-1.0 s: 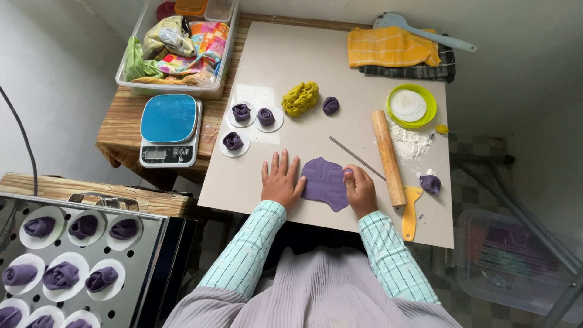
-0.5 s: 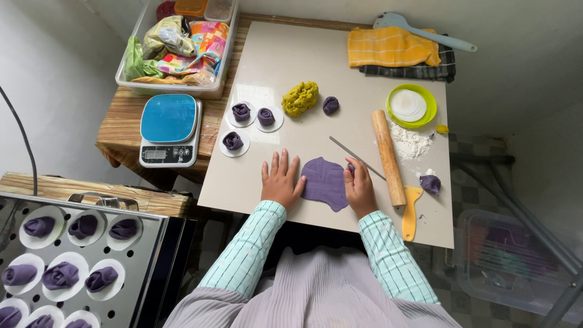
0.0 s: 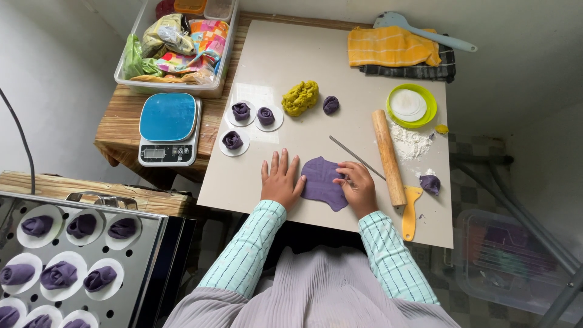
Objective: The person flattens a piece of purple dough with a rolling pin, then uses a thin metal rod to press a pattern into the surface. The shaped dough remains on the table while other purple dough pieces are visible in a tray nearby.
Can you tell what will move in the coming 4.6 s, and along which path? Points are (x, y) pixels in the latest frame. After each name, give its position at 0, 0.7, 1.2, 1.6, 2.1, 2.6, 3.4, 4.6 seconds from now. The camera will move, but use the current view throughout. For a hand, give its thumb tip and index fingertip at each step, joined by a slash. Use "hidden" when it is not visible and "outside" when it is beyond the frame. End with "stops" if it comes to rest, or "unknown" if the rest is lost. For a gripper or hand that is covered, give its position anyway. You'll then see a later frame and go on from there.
small purple dough piece: (347, 178) (348, 176) (345, 178) (349, 175) (346, 178) (329, 180) (328, 180) hidden
right hand: (333, 179)/(336, 172) (345, 173)/(339, 169) (341, 175)/(339, 177) (340, 175)/(343, 175) (339, 177)/(341, 173) (332, 181)/(327, 175) (348, 184)/(332, 177) (367, 172)/(366, 158)

